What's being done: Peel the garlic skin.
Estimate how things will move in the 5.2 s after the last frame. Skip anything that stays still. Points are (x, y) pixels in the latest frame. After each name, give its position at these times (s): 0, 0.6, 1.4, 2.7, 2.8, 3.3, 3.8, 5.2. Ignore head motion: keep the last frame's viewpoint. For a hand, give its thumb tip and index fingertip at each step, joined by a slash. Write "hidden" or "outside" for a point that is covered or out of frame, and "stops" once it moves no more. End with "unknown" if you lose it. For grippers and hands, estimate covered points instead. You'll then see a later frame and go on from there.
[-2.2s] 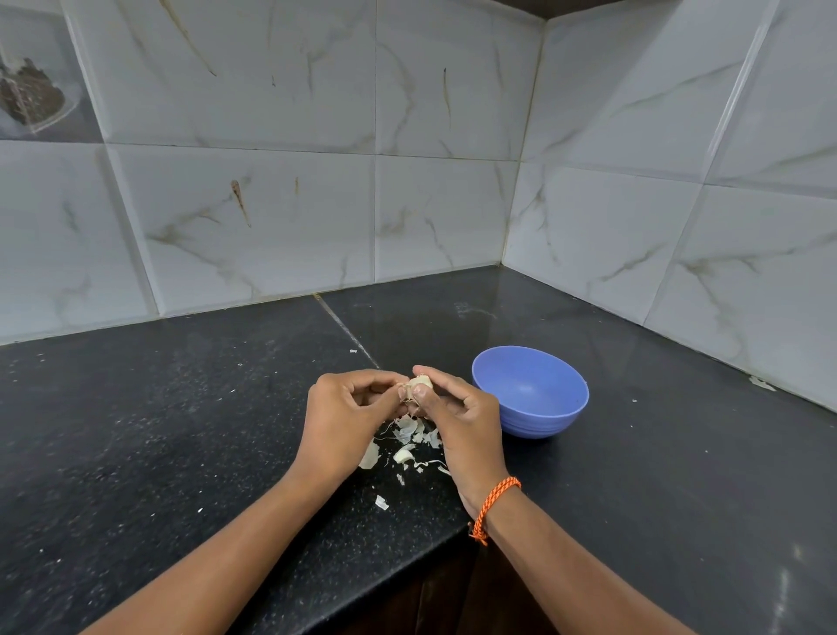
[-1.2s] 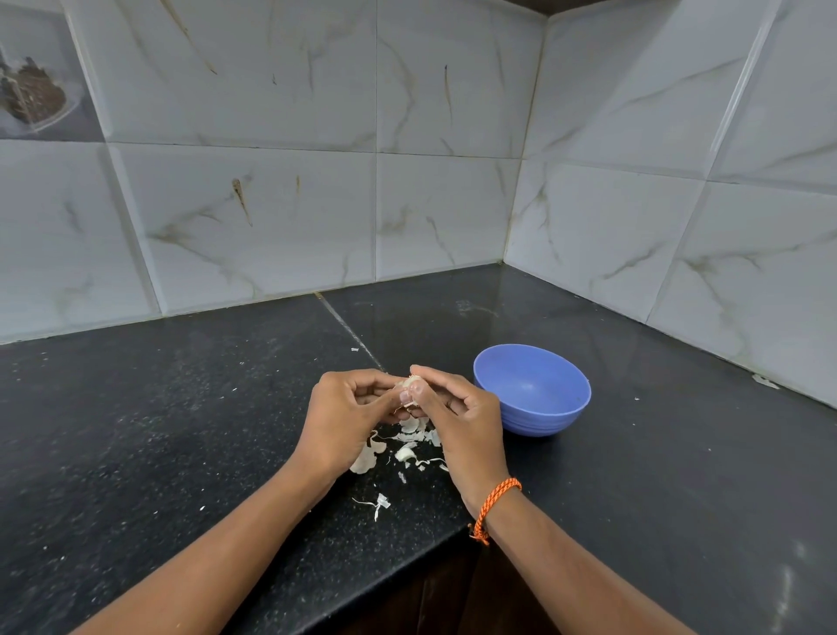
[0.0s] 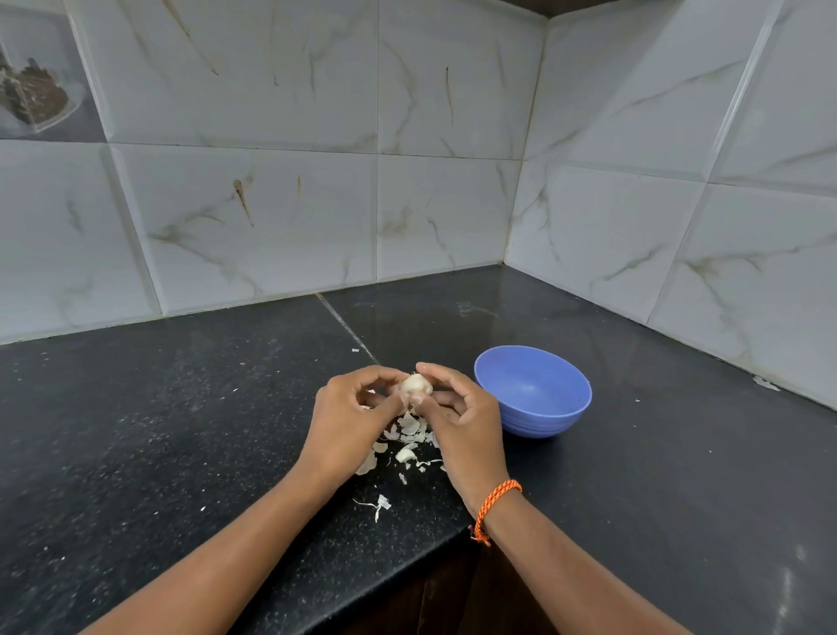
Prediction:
left hand: (409, 392)/(412, 379) (416, 390)/(420, 378) (397, 386)/(407, 378) (395, 383)/(409, 379) (397, 386)/(408, 381) (395, 381)/(403, 388) (394, 380)/(399, 387) (394, 378)/(393, 395)
right hand: (415, 395)/(420, 367) (421, 387)/(420, 372) (434, 385)/(423, 377) (431, 383)/(419, 378) (428, 383)/(416, 380) (422, 385)/(410, 382) (415, 386)/(409, 370) (419, 389)/(422, 378)

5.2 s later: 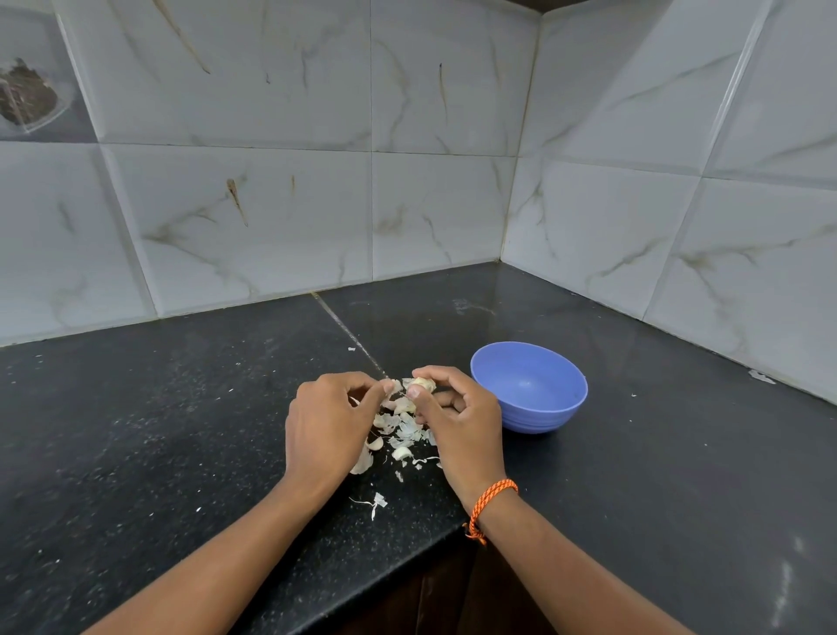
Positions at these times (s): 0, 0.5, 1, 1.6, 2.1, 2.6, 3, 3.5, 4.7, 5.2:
garlic bulb: (420, 386) (421, 386) (406, 383) (409, 387) (410, 394) (413, 399) (413, 400) (415, 394) (406, 386) (386, 368)
left hand: (390, 376)/(389, 392) (361, 387)/(393, 379) (410, 390)/(407, 372) (406, 383)/(417, 379) (404, 379)/(423, 377) (406, 384)/(427, 392) (407, 383)/(428, 388) (407, 383)/(428, 387) (400, 383)/(407, 366) (374, 371)/(386, 356)
right hand: (415, 387)/(417, 375) (416, 386)/(417, 374) (407, 390)/(420, 359) (404, 392)/(414, 381) (419, 383)/(411, 369) (421, 389)/(410, 379) stops

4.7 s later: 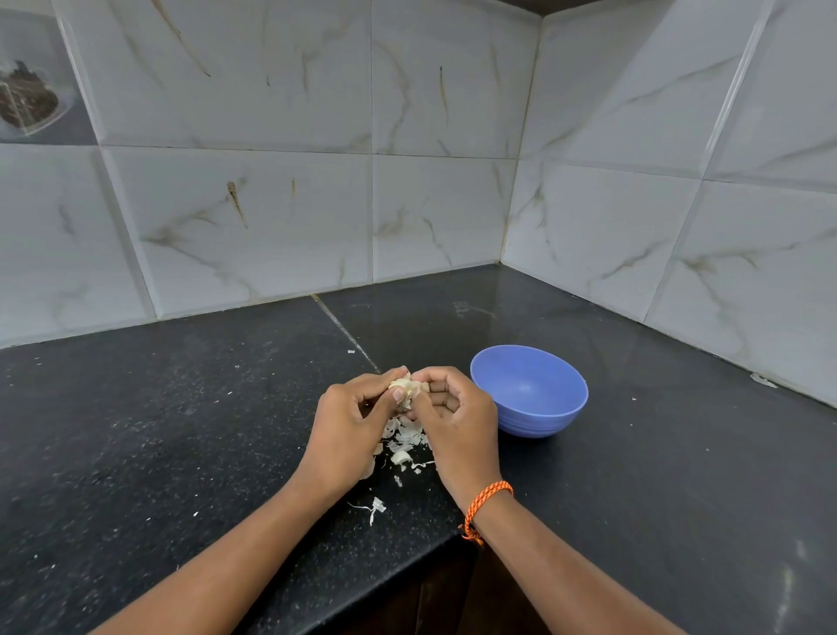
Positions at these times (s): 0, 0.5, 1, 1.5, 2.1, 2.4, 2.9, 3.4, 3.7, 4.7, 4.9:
garlic bulb: (405, 390) (385, 372) (399, 387) (401, 395) (400, 397) (400, 397) (408, 387) stops
left hand: (399, 387)/(407, 370) (373, 375)/(385, 359) (402, 393)/(400, 374) (392, 383)/(402, 379) (403, 388)/(423, 386) (398, 388)/(418, 383) (398, 384)/(403, 372) (390, 386)/(392, 382) (387, 395)/(400, 382) (399, 386)/(414, 378) (397, 388)/(411, 387)

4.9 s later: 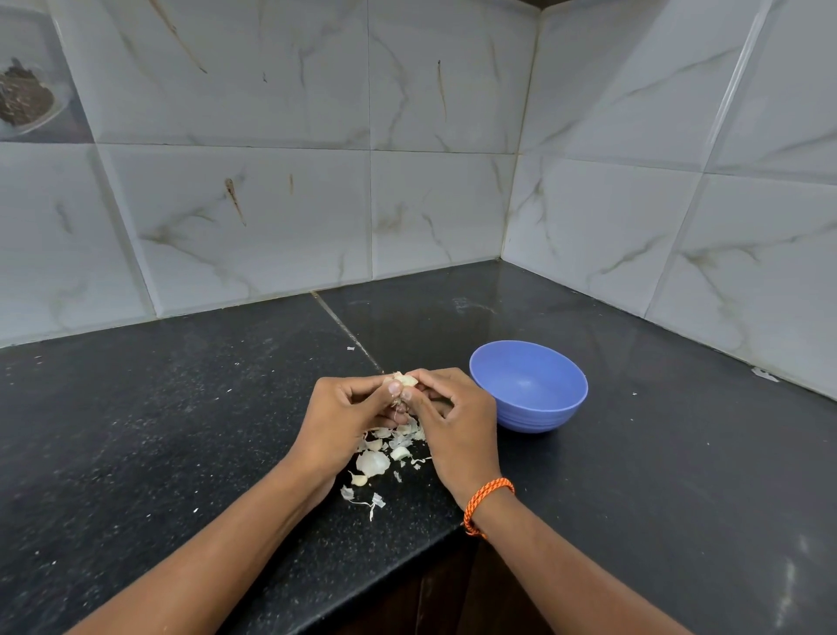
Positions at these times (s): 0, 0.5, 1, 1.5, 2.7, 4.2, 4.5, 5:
garlic bulb: (404, 384) (401, 387) (398, 388) (403, 385) (391, 383) (374, 371) (402, 390) (404, 387)
left hand: (396, 384)/(410, 383) (396, 385)/(406, 392) (396, 385)/(403, 392) (397, 382)/(401, 384) (389, 376)/(389, 373) (363, 370)/(369, 353) (390, 384)/(399, 356) (395, 383)/(401, 375)
right hand: (408, 387)/(412, 371) (413, 391)/(416, 372) (412, 391)/(416, 372) (411, 388)/(415, 374) (411, 388)/(406, 376) (398, 411)/(397, 384) (422, 376)/(412, 391) (401, 392)/(403, 376)

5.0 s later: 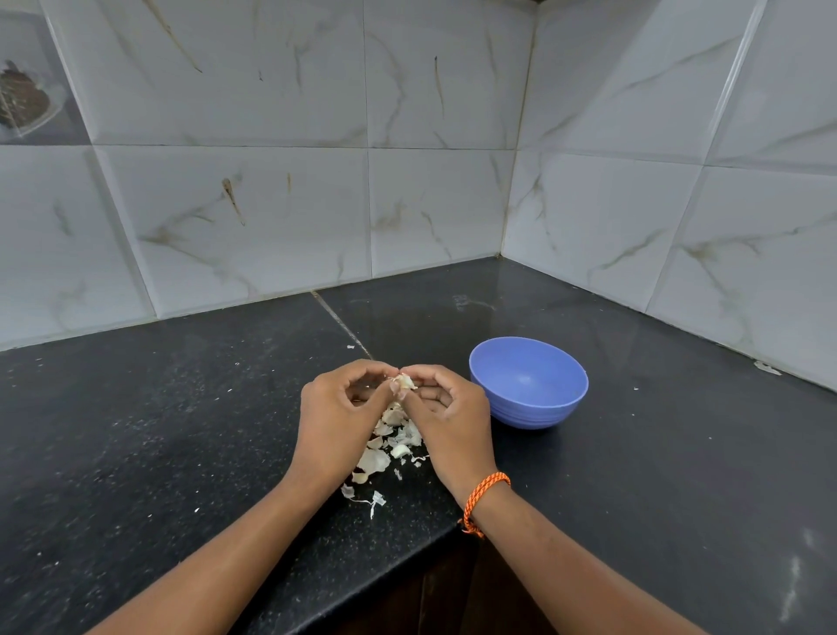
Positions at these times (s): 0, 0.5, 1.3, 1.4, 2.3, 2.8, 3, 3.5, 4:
small garlic clove: hidden hidden hidden hidden hidden (393, 417) (391, 418) (400, 397) (395, 385)
left hand: (394, 380)/(400, 372) (383, 373)/(393, 378) (396, 385)/(397, 381) (390, 383)/(394, 380) (389, 381)/(393, 382) (333, 385)/(349, 377) (352, 377)/(365, 380) (390, 388)/(397, 388) (401, 396)/(393, 381)
right hand: (400, 390)/(403, 374) (398, 393)/(401, 373) (402, 390)/(406, 365) (406, 392)/(409, 361) (414, 382)/(409, 378) (411, 386)/(395, 393) (393, 408)/(391, 410) (403, 402)/(392, 388) (400, 387)/(398, 376)

